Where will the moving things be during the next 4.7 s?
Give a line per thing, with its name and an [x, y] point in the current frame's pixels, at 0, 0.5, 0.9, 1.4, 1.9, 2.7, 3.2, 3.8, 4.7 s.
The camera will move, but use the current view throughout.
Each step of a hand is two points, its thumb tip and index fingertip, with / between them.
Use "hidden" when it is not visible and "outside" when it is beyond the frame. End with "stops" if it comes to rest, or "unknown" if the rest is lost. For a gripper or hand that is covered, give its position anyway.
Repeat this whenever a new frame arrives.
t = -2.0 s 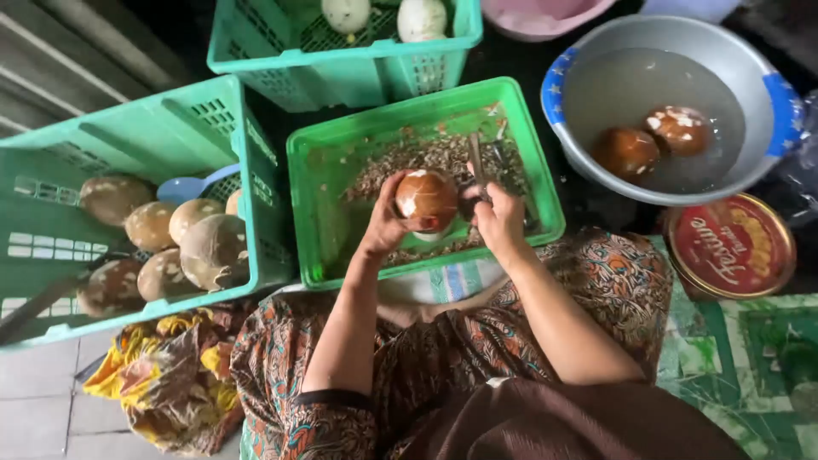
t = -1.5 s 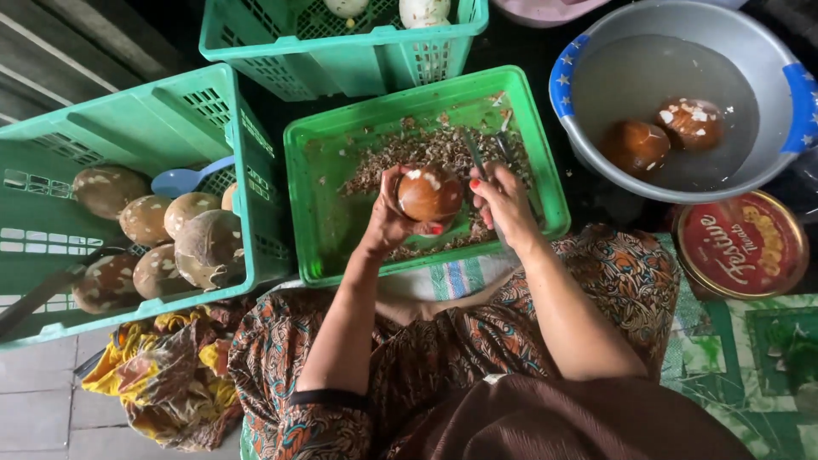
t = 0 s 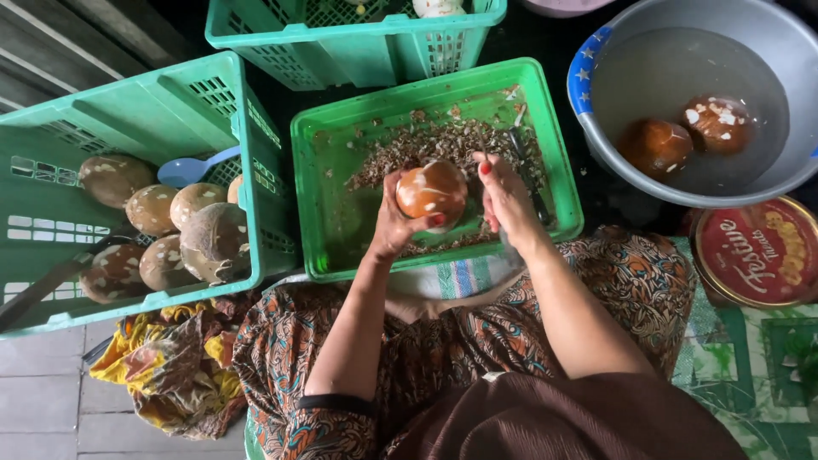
brown coconut with white patches: [431, 194] [434, 189] [433, 186] [435, 186] [436, 184] [439, 172] [438, 168] [457, 170] [466, 167]
broad-bladed knife: [489, 192] [458, 177] [430, 188] [482, 157] [467, 162] [456, 152] [547, 106] hidden hidden
left hand: [451, 219]/[413, 171] [465, 222]/[412, 145] [463, 222]/[433, 160] [436, 182]/[400, 155] [467, 218]/[419, 151] [466, 201]/[427, 155] [482, 194]/[433, 138] [496, 204]/[449, 145] [494, 201]/[452, 139]
right hand: [481, 159]/[471, 159] [451, 188]/[459, 170] [435, 192]/[461, 171] [465, 168]/[469, 177] [465, 175]/[470, 178] [449, 165]/[472, 162] [565, 139]/[571, 117] [561, 155]/[588, 135] [683, 37]/outside

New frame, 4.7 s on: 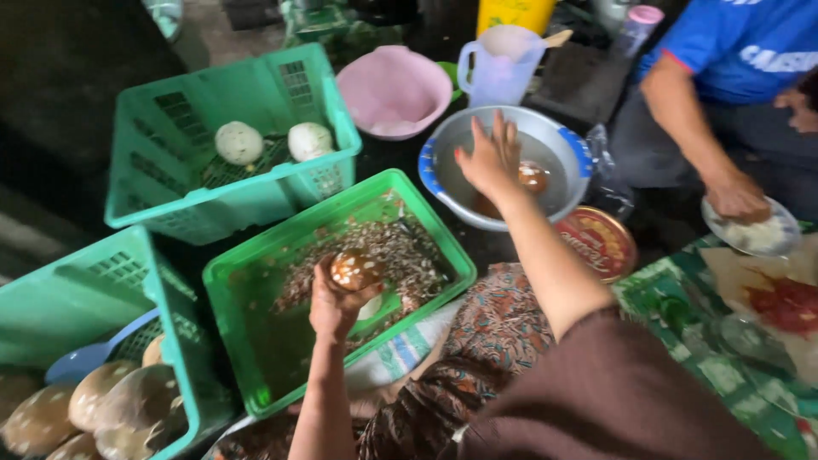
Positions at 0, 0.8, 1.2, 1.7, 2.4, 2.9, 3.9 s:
brown coconut with white patches: [354, 271] [361, 272] [358, 274] [351, 268] [330, 281] [329, 277] [351, 281]
black-handled peeler: [423, 243] [423, 243] [423, 243] [409, 239] [391, 235] [340, 244] [374, 254]
left hand: [386, 289]/[335, 254] [388, 291]/[338, 256] [385, 292]/[331, 259] [376, 282]/[338, 258] [358, 303]/[300, 257] [358, 295]/[307, 264] [379, 293]/[331, 266]
right hand: [458, 150]/[474, 119] [703, 154]/[754, 136] outside [756, 248]/[776, 245] [409, 264]/[413, 242] [354, 252]/[350, 247] [385, 266]/[377, 264]

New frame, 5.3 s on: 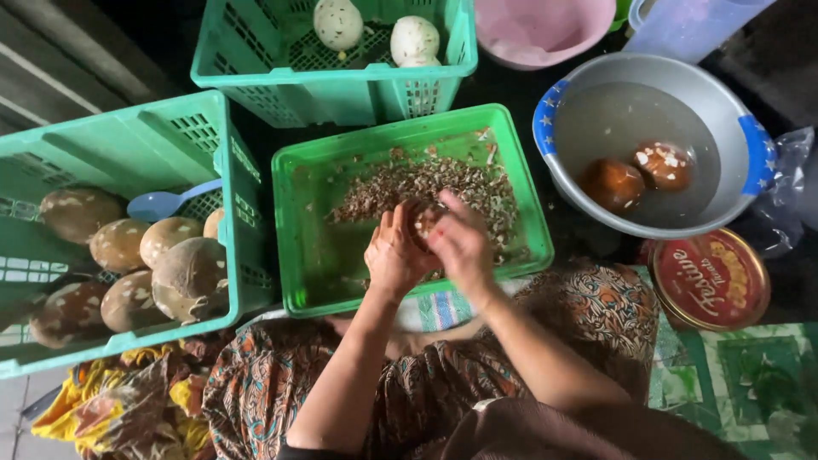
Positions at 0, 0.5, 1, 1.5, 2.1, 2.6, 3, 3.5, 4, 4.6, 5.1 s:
brown coconut with white patches: [424, 231] [434, 233] [423, 231] [441, 234] [434, 223] [436, 231] [413, 239] [435, 233] [439, 237] [427, 232] [429, 234]
black-handled peeler: hidden hidden hidden [454, 183] [435, 191] [461, 175] [404, 226] hidden hidden hidden hidden
left hand: [444, 260]/[415, 202] [459, 264]/[419, 206] [446, 251]/[417, 208] [458, 270]/[423, 211] [460, 265]/[421, 203] [455, 271]/[421, 213] [434, 252]/[408, 207] [457, 269]/[416, 206] [450, 266]/[428, 205] [450, 266]/[424, 217] [446, 265]/[424, 213]
right hand: [429, 230]/[426, 237] [441, 198]/[436, 206] [425, 225]/[423, 220] [455, 189]/[452, 183] [437, 207]/[435, 195] [452, 181]/[464, 175] [413, 234]/[408, 221] [442, 188]/[442, 187] [454, 199]/[457, 199] [429, 201]/[426, 206] [428, 198]/[426, 204]

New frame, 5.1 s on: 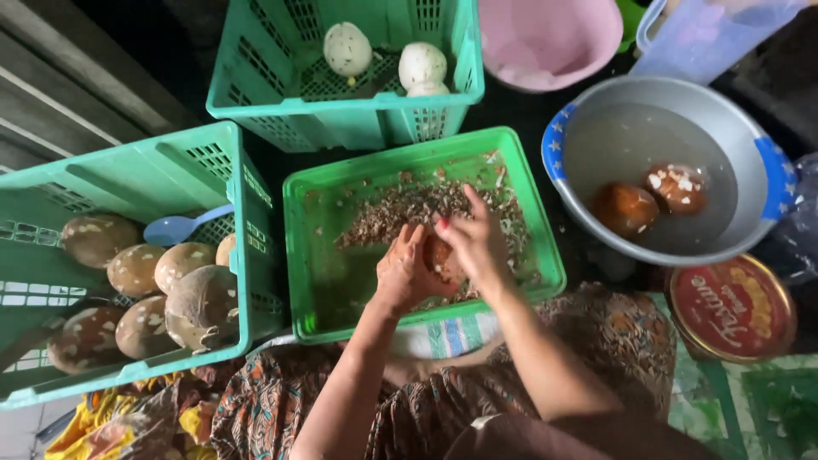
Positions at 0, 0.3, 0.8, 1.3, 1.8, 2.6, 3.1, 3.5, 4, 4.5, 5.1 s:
brown coconut with white patches: [436, 257] [442, 256] [445, 250] [450, 255] [445, 247] [454, 247] [439, 249] [437, 247] [446, 254] [444, 252] [434, 253]
black-handled peeler: hidden [462, 206] [458, 214] hidden hidden hidden [444, 223] [456, 212] [469, 200] [452, 210] [429, 223]
left hand: [452, 288]/[431, 236] [458, 283]/[433, 235] [457, 269]/[440, 233] [458, 264]/[445, 235] [459, 252]/[448, 227] [472, 277]/[443, 229] [469, 277]/[434, 232] [467, 272]/[436, 230] [465, 286]/[444, 236] [471, 283]/[444, 234] [466, 272]/[437, 225]
right hand: [433, 222]/[431, 228] [463, 209]/[455, 209] [457, 225]/[449, 220] [460, 223]/[457, 222] [448, 213]/[442, 211] [444, 204]/[446, 200] [449, 242]/[446, 238] [446, 234]/[443, 225] [471, 204]/[462, 204] [455, 222]/[449, 213] [436, 236]/[434, 218]

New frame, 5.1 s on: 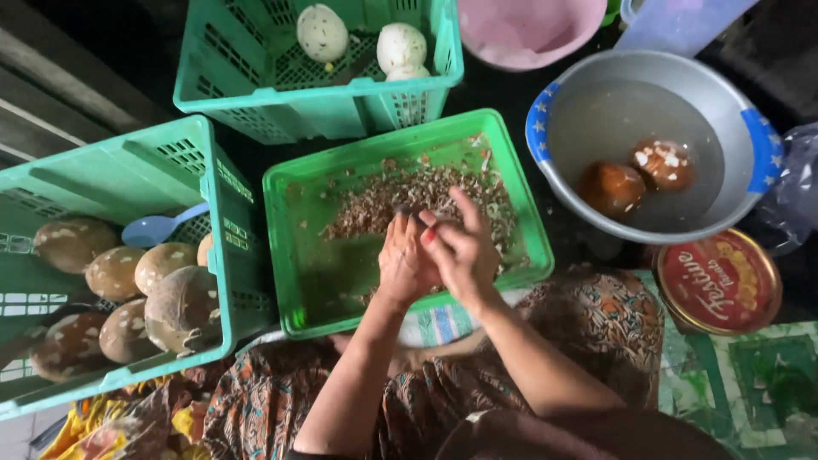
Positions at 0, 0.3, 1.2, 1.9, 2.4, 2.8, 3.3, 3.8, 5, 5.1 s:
brown coconut with white patches: [422, 249] [421, 245] [437, 240] [430, 241] [434, 243] [432, 243] [438, 247] [440, 242] [437, 252] [433, 250]
black-handled peeler: [414, 218] [415, 211] [454, 193] [457, 187] [460, 189] [460, 187] [461, 184] [462, 182] hidden hidden
left hand: [454, 266]/[424, 221] [457, 263]/[424, 217] [453, 269]/[429, 217] [456, 270]/[416, 221] [463, 269]/[433, 222] [462, 270]/[438, 222] [456, 274]/[432, 217] [454, 275]/[440, 223] [470, 282]/[434, 218] [468, 277]/[435, 220]
right hand: [422, 232]/[419, 214] [426, 226]/[427, 210] [450, 205]/[447, 205] [460, 201]/[451, 198] [457, 202]/[449, 193] [439, 214]/[437, 215] [446, 198]/[444, 193] [458, 190]/[451, 183] [437, 217]/[438, 219] [434, 220]/[434, 225]

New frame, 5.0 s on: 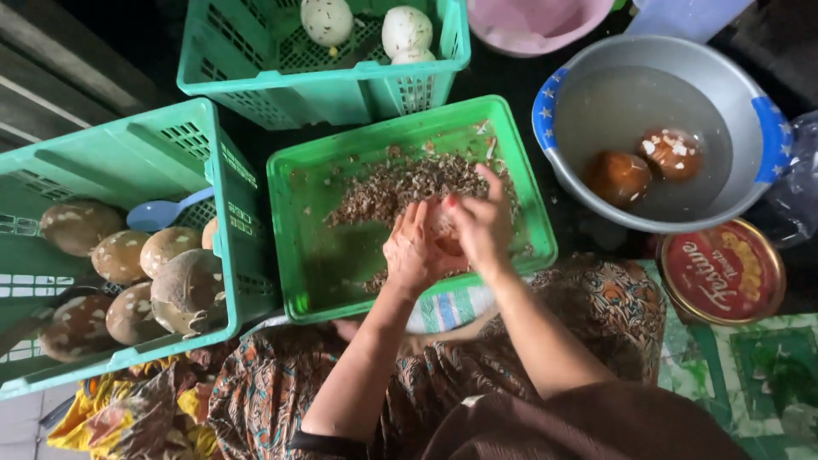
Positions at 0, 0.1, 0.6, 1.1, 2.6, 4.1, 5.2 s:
brown coconut with white patches: [441, 234] [437, 232] [441, 228] [440, 227] [440, 234] [426, 231] [420, 239]
black-handled peeler: hidden hidden [469, 181] hidden [464, 183] [418, 205] [416, 223]
left hand: [474, 264]/[438, 200] [473, 259]/[440, 201] [458, 255]/[428, 179] [470, 263]/[431, 201] [448, 272]/[419, 183] [451, 235]/[436, 191] [450, 246]/[423, 200]
right hand: [442, 198]/[443, 201] [439, 201]/[439, 207] [471, 191]/[462, 188] [448, 192]/[444, 196] [458, 193]/[456, 189] [428, 217]/[433, 215] [426, 235]/[425, 220]

